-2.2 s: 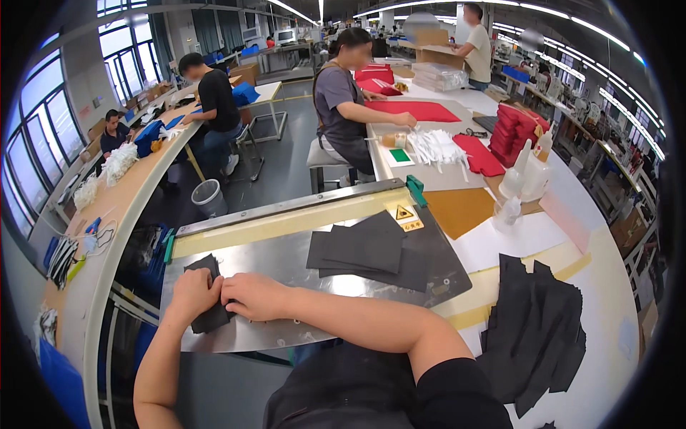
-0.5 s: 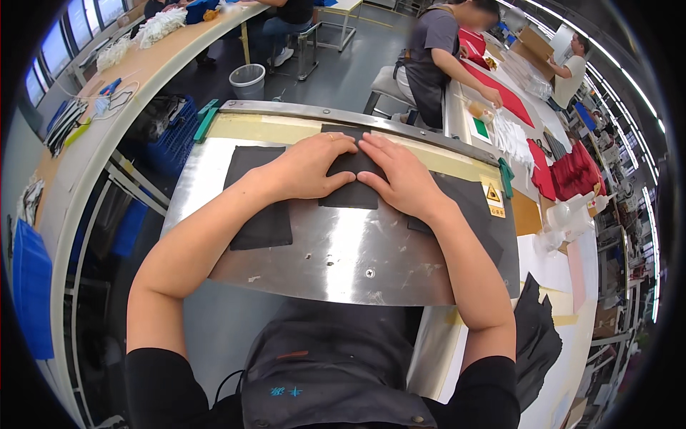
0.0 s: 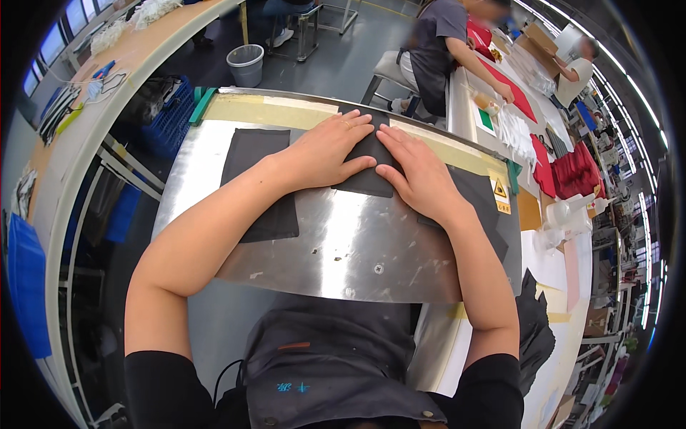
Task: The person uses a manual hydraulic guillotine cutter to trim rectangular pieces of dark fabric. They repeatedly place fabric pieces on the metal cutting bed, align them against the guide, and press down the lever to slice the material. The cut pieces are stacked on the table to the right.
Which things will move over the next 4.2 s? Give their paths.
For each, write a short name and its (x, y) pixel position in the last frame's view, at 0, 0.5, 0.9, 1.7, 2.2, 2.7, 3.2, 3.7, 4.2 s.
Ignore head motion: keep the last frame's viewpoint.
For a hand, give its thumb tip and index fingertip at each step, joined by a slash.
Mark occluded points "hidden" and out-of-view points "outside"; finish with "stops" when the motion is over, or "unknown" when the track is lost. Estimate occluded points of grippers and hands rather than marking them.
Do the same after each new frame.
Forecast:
dark rectangular fabric piece: (366, 153) (374, 153) (375, 153) (371, 152) (371, 157) (348, 155) (375, 157) stops
left hand: (367, 163)/(365, 127) (366, 165)/(362, 127) (365, 163)/(363, 126) (362, 163)/(361, 126) (362, 164)/(361, 127) (357, 166)/(365, 155) (357, 157)/(362, 132) (359, 150)/(360, 122) (359, 150)/(361, 127)
right hand: (379, 169)/(384, 135) (387, 159)/(395, 128) (388, 162)/(398, 131) (394, 143)/(405, 123) (383, 162)/(392, 138) (386, 167)/(384, 156) (389, 162)/(390, 134) (392, 160)/(399, 132) (390, 162)/(398, 134)

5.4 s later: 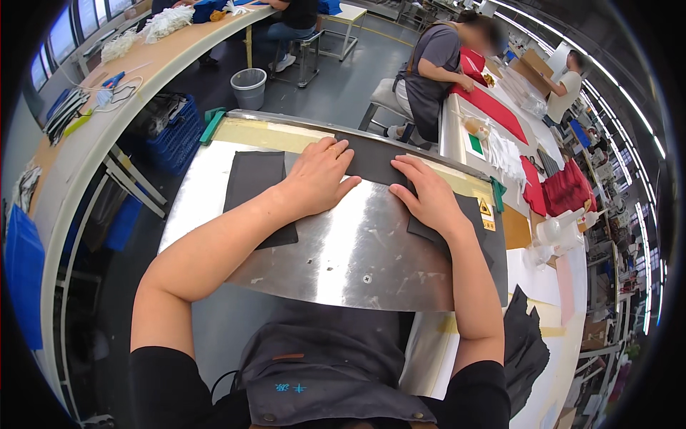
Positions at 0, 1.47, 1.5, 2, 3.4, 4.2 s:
dark rectangular fabric piece: (373, 161) (445, 222) (445, 222) (445, 222) (453, 235) (462, 221)
dark rectangular fabric piece: (259, 198) (263, 211) (263, 213) (253, 207) (356, 191) (357, 178)
left hand: (355, 180)/(348, 149) (295, 177)/(267, 172) (293, 177)/(267, 173) (263, 155)/(245, 167) (344, 184)/(349, 167) (347, 185)/(346, 152)
right hand: (394, 186)/(395, 162) (460, 192)/(464, 188) (463, 207)/(467, 201) (279, 252)/(271, 209) (452, 209)/(443, 198) (371, 189)/(381, 157)

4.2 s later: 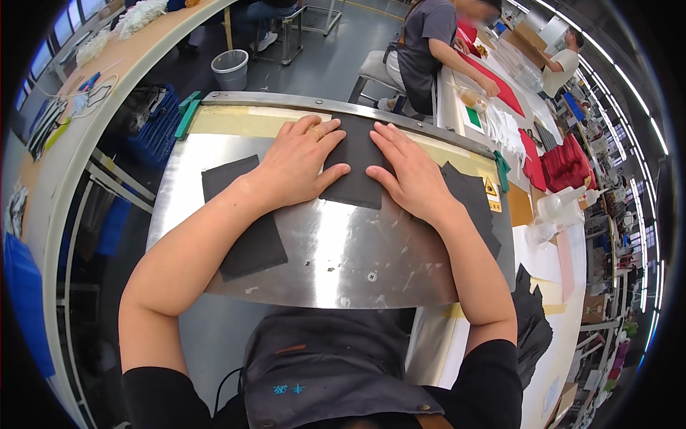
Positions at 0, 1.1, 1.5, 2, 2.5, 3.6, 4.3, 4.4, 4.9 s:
dark rectangular fabric piece: (354, 162) (361, 160) (358, 163) (355, 200) (340, 206) (367, 158) (366, 162) (366, 162) (360, 152)
left hand: (342, 169)/(339, 132) (353, 170)/(342, 129) (348, 171)/(341, 131) (343, 194)/(357, 200) (336, 130)/(339, 122) (343, 162)/(344, 130) (343, 162)/(347, 134) (344, 162)/(348, 135) (354, 175)/(334, 133)
right hand: (369, 173)/(377, 136) (378, 162)/(382, 136) (376, 164)/(380, 138) (383, 162)/(376, 151) (353, 198)/(344, 162) (376, 167)/(386, 136) (376, 168)/(386, 139) (376, 167)/(384, 139) (391, 155)/(391, 126)

